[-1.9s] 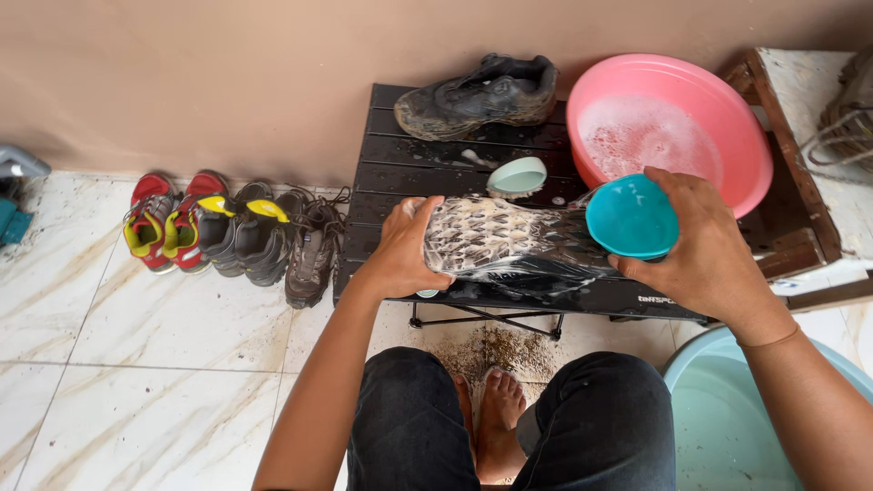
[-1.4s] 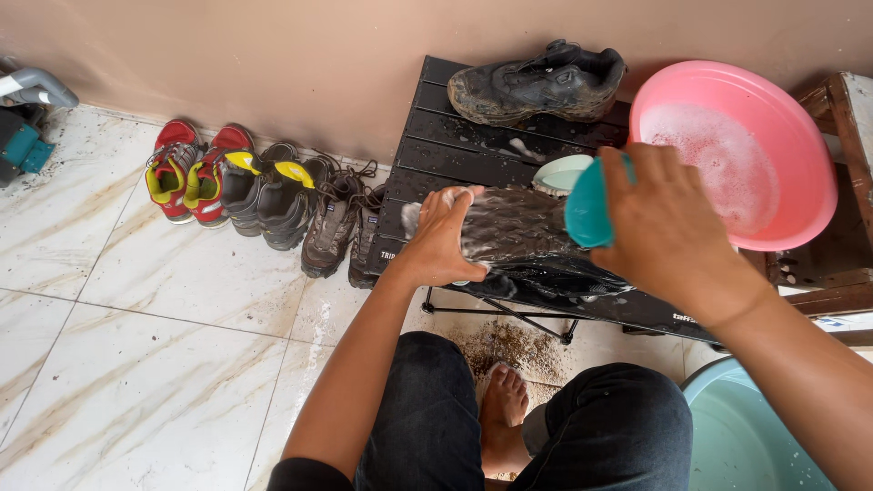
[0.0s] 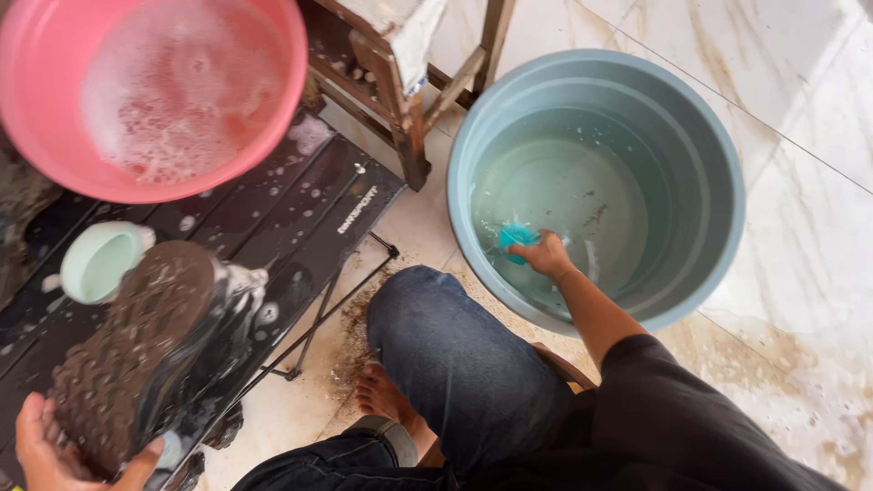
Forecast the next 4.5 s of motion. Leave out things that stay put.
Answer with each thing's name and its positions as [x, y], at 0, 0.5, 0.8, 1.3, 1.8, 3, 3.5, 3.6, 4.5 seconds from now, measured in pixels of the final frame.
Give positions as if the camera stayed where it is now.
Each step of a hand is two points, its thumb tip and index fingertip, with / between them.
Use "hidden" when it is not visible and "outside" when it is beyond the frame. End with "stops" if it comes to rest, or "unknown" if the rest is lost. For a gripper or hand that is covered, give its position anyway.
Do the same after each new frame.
black shoe with brown treaded sole: [147, 355] [237, 289] [198, 293] [188, 323] [159, 323] [147, 338] [129, 358] stops
small teal plastic bowl: [518, 241] [540, 159] [439, 103] outside [184, 250] [212, 302] stops
left hand: [160, 443]/[34, 405] [259, 377]/[123, 366] [235, 367]/[90, 355] [235, 354]/[116, 333] [231, 375]/[66, 365] [176, 417]/[34, 409] [120, 473]/[3, 462] [118, 472]/outside [132, 445]/[19, 441]
right hand: [506, 255]/[545, 238] [547, 191]/[575, 114] [476, 146]/[488, 155] [164, 343]/[29, 263] [280, 261]/[224, 176] [244, 310]/[142, 259] [247, 299]/[160, 243] [253, 298]/[168, 240] [240, 313]/[129, 251]

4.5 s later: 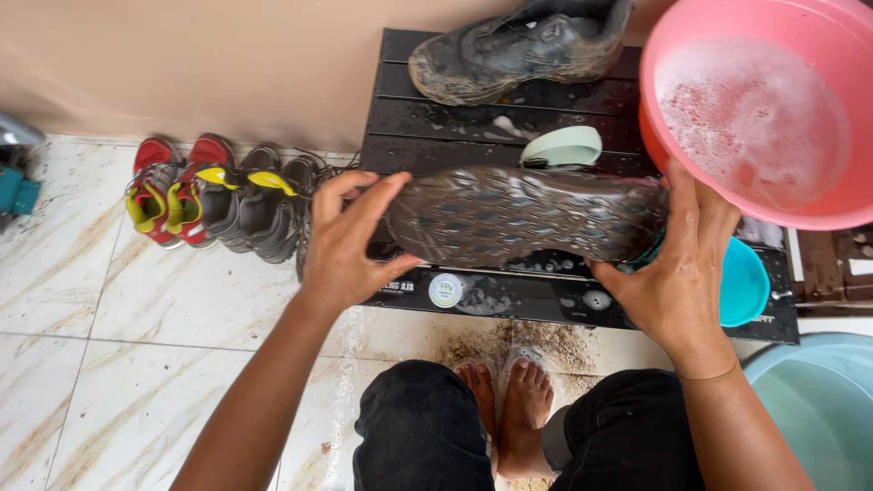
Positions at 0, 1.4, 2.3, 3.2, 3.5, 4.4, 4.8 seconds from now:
black shoe with brown treaded sole: [525, 215] [459, 129] [486, 205] [485, 189] [494, 191] [525, 199] [512, 216]
pale green scrub brush: [562, 149] [562, 149] [579, 225] [605, 219] [566, 251] [552, 216] [556, 200]
left hand: [433, 262]/[403, 185] [377, 244]/[343, 140] [435, 295]/[390, 215] [454, 278]/[400, 183] [468, 283]/[416, 191] [491, 292]/[500, 208] [493, 290]/[492, 208]
right hand: [599, 264]/[676, 169] [678, 218]/[689, 191] [561, 249]/[611, 184] [610, 218]/[623, 189] [537, 271]/[561, 221] [526, 222]/[561, 178] [534, 228]/[534, 186]

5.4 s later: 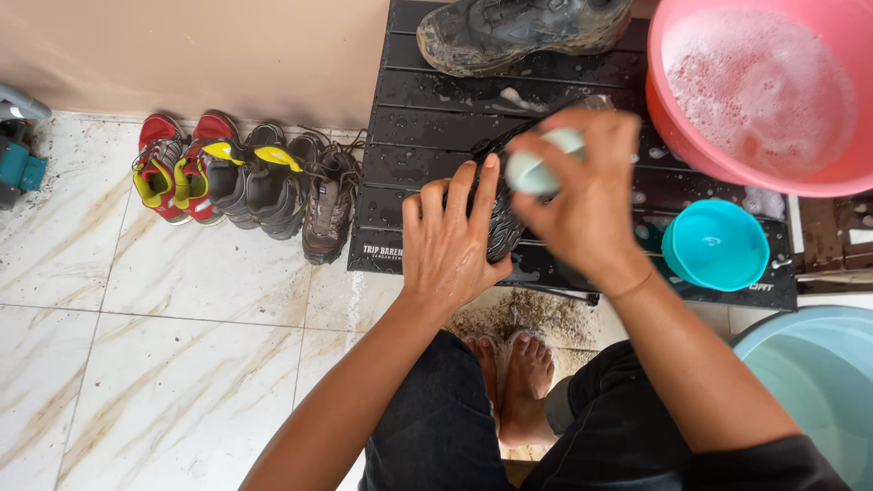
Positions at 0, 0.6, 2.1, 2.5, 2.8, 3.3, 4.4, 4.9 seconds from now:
black shoe with brown treaded sole: [510, 184] [525, 168] [504, 180] [531, 165] [523, 168] [527, 164] [542, 161] [535, 160]
pale green scrub brush: [544, 161] [583, 153] [548, 147] [629, 123] [573, 157] [567, 180] [527, 224] [560, 198]
left hand: [498, 252]/[498, 163] [507, 252]/[494, 161] [522, 270]/[477, 169] [527, 261]/[470, 167] [528, 256]/[472, 165] [519, 254]/[477, 165] [511, 251]/[477, 164] [506, 254]/[473, 160]
right hand: [536, 189]/[526, 147] [558, 164]/[578, 124] [518, 202]/[500, 159] [588, 151]/[620, 86] [554, 186]/[559, 140] [552, 212]/[553, 158] [525, 220]/[522, 184] [530, 228]/[537, 198]

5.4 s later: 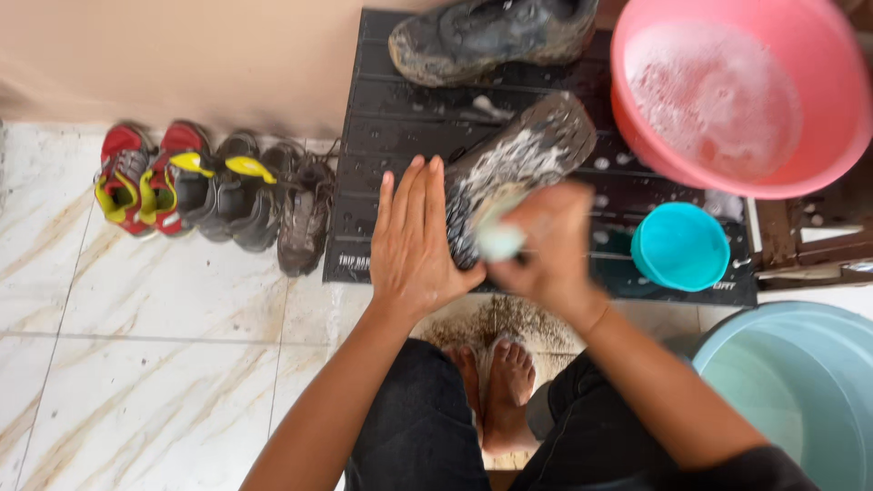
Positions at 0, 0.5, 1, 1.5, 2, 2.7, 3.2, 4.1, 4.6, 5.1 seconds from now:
black shoe with brown treaded sole: [507, 170] [512, 180] [513, 175] [510, 185] [520, 188] stops
pale green scrub brush: [505, 232] [578, 179] [553, 180] [572, 135] [670, 104] [583, 124] [602, 143] [587, 173] [557, 195] [580, 164]
left hand: [478, 264]/[438, 168] [482, 265]/[454, 176] [486, 263]/[468, 175] [481, 270]/[465, 183] [473, 269]/[455, 181] [482, 268]/[462, 186] [486, 268]/[465, 184] [482, 265]/[465, 177] [483, 268]/[465, 181] [484, 269]/[469, 183]
right hand: [489, 264]/[501, 226] [565, 176]/[593, 148] [541, 203]/[547, 154] [542, 187]/[531, 143] [628, 129]/[662, 79] [553, 165]/[550, 115] [579, 171]/[580, 127] [570, 197]/[580, 151] [555, 212]/[555, 168] [550, 209]/[544, 170]

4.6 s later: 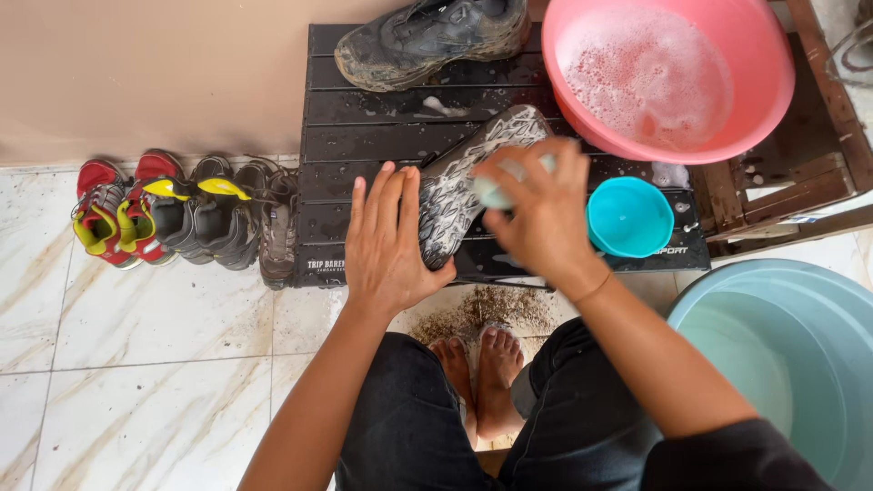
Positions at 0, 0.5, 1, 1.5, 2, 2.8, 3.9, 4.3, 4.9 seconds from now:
black shoe with brown treaded sole: [467, 180] [471, 178] [446, 197] [457, 197] [444, 202] [430, 173] [432, 203] [439, 195] [433, 219]
pale green scrub brush: [507, 184] [524, 153] [543, 165] [553, 137] [480, 163] [492, 145] [459, 146] [480, 112] [446, 172]
left hand: [447, 261]/[417, 178] [447, 262]/[421, 180] [418, 280]/[411, 202] [419, 283]/[420, 207] [428, 280]/[425, 203] [418, 260]/[389, 174] [417, 256]/[406, 200] [421, 260]/[409, 205] [422, 253]/[408, 197]
right hand: [509, 201]/[501, 159] [502, 198]/[490, 162] [544, 175]/[553, 134] [532, 175]/[523, 139] [498, 173]/[482, 134] [459, 186]/[460, 143] [461, 170]/[456, 138] [457, 162]/[449, 135] [445, 171]/[442, 145]

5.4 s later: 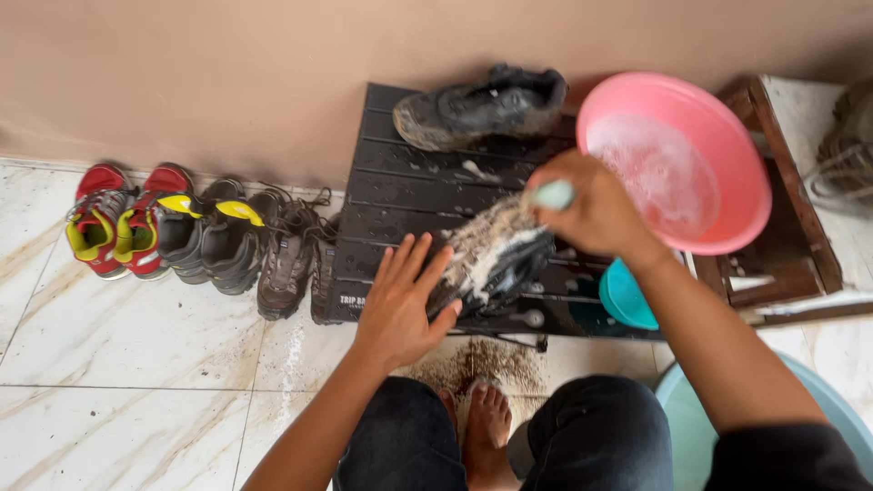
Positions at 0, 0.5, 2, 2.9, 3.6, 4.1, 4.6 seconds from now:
black shoe with brown treaded sole: [491, 252] [488, 253] [501, 233] [490, 241] [466, 255] [476, 231] [481, 211]
pale green scrub brush: [551, 196] [546, 215] [606, 229] [532, 233] [508, 212] [521, 256] [549, 276]
left hand: [461, 313]/[453, 260] [460, 313]/[455, 261] [469, 315]/[454, 246] [478, 281]/[485, 239] [457, 281]/[458, 237] [446, 266]/[443, 221] [478, 296]/[453, 246]
right hand: [526, 231]/[524, 204] [530, 230]/[527, 207] [572, 228]/[583, 204] [522, 226]/[541, 206] [497, 208]/[517, 187] [498, 266]/[522, 249] [596, 322]/[653, 277]

